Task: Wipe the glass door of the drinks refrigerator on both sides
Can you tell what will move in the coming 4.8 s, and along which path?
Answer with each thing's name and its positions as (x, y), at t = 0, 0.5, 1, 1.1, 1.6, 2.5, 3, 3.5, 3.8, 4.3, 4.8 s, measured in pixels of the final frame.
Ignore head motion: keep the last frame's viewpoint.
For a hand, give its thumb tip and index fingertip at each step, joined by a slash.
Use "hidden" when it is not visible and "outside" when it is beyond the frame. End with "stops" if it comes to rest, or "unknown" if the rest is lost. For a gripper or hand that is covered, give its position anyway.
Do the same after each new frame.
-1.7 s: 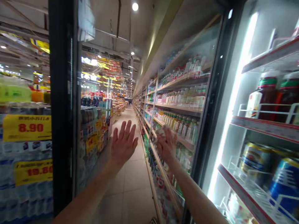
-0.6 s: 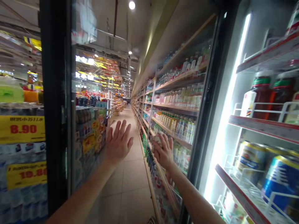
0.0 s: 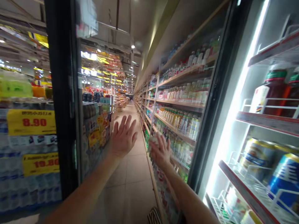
small white wiping cloth: (155, 140) (164, 133) (153, 122) (158, 118) (166, 115) (193, 100) (195, 101) (157, 90) (193, 78) (198, 83) (135, 64)
black-framed glass refrigerator door: (140, 118) (140, 118) (140, 119) (141, 118) (142, 121) (142, 121) (144, 121) (145, 118) (146, 117) (146, 114) (146, 113)
left hand: (136, 132)/(137, 120) (136, 133)/(136, 120) (136, 132)/(136, 120) (136, 132)/(136, 120) (135, 132)/(136, 120) (135, 132)/(136, 121) (125, 103)/(119, 87) (123, 101)/(116, 82) (123, 101)/(116, 83) (108, 80)/(99, 61) (107, 82)/(96, 61)
right hand: (154, 150)/(150, 143) (165, 140)/(162, 131) (156, 131)/(152, 122) (160, 128)/(156, 120) (167, 124)/(163, 116) (186, 105)/(191, 94) (190, 104)/(197, 94) (159, 99)/(156, 88) (184, 81)/(188, 73) (194, 81)/(198, 73) (138, 76)/(132, 62)

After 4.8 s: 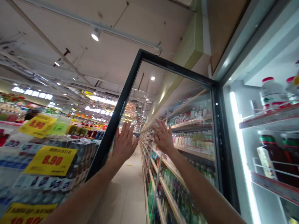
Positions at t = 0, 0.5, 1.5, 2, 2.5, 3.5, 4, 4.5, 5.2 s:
small white wiping cloth: (156, 125) (127, 121) (180, 137) (192, 142) (198, 147) (205, 164) (210, 178) (203, 180) (168, 191)
black-framed glass refrigerator door: (164, 165) (162, 167) (161, 169) (158, 169) stops
left hand: (138, 137)/(135, 125) (131, 140)/(129, 126) (139, 143)/(138, 130) (151, 153)/(151, 139) (152, 154)/(151, 140) (158, 172)/(158, 156) (157, 170)/(158, 154) (157, 192)/(158, 173) (156, 192)/(156, 172)
right hand: (158, 132)/(155, 124) (125, 133)/(122, 125) (176, 144)/(176, 135) (186, 147)/(187, 138) (192, 153)/(198, 144) (197, 164)/(204, 155) (202, 181)/(208, 171) (195, 185)/(199, 172) (169, 204)/(166, 189)

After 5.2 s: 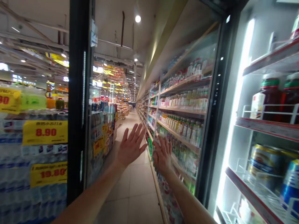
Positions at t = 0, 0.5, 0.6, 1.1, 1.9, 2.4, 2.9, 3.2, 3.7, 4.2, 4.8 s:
small white wiping cloth: (158, 141) (173, 142) (163, 144) (157, 140) (193, 132) (192, 130) (186, 126) (161, 132) (181, 122) (191, 112) (192, 104)
right hand: (159, 150)/(157, 140) (169, 151)/(170, 142) (161, 153)/(159, 143) (158, 150)/(155, 141) (186, 136)/(189, 127) (185, 134)/(191, 126) (180, 134)/(184, 124) (161, 140)/(160, 131) (177, 130)/(178, 121) (186, 119)/(188, 110) (186, 111)/(188, 102)

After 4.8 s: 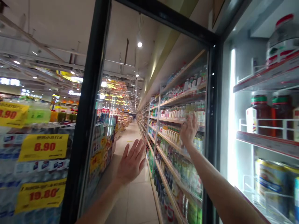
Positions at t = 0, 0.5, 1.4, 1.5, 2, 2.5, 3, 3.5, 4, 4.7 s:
small white wiping cloth: (190, 118) (196, 115) (144, 110) (152, 97) (107, 141) (102, 176) (128, 163) (148, 147) (153, 144) (146, 153)
left hand: (145, 158)/(147, 144) (145, 157)/(147, 144) (140, 158)/(143, 145) (130, 156)/(132, 142) (97, 160)/(93, 143) (92, 162)/(86, 143) (115, 151)/(112, 137) (117, 151)/(116, 137) (120, 152)/(117, 137) (120, 152)/(117, 137)
right hand: (185, 125)/(187, 116) (190, 117)/(192, 109) (145, 118)/(140, 110) (147, 109)/(144, 100) (115, 154)/(104, 148) (107, 184)/(95, 183) (133, 176)/(122, 172) (148, 160)/(142, 154) (152, 157)/(147, 150) (150, 161)/(144, 155)

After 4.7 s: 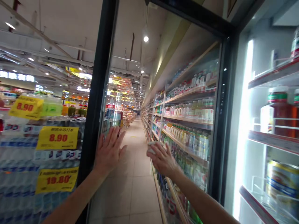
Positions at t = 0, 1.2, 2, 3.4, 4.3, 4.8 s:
small white wiping cloth: (152, 147) (190, 132) (204, 121) (166, 102) (185, 90) (126, 66)
black-framed glass refrigerator door: (158, 137) (158, 136) (157, 138) (158, 135) (159, 133) (159, 128)
left hand: (127, 145)/(125, 130) (127, 145)/(125, 130) (127, 125)/(123, 110) (124, 125)/(122, 111) (123, 127)/(122, 113) (116, 133)/(120, 121)
right hand: (155, 155)/(149, 149) (185, 141)/(184, 131) (197, 122)/(200, 114) (169, 110)/(166, 101) (178, 93)/(179, 83) (127, 80)/(119, 69)

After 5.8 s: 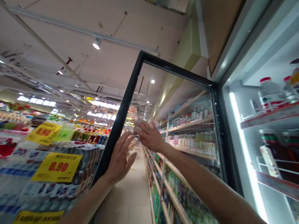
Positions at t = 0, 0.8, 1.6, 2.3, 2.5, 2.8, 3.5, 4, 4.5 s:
small white wiping cloth: (138, 126) (179, 129) (209, 142) (184, 141) (189, 144) (193, 143) (188, 149) (188, 149) (189, 145)
black-framed glass refrigerator door: (167, 165) (165, 166) (165, 168) (166, 168) (166, 169) stops
left hand: (134, 150)/(134, 135) (154, 139)/(152, 126) stops
right hand: (142, 138)/(136, 130) (181, 136)/(178, 128) (202, 144)/(203, 136) (183, 151)/(180, 142) (189, 153)/(186, 144) (191, 152)/(189, 143) (186, 159)/(184, 149) (185, 158)/(185, 147) (190, 151)/(194, 141)

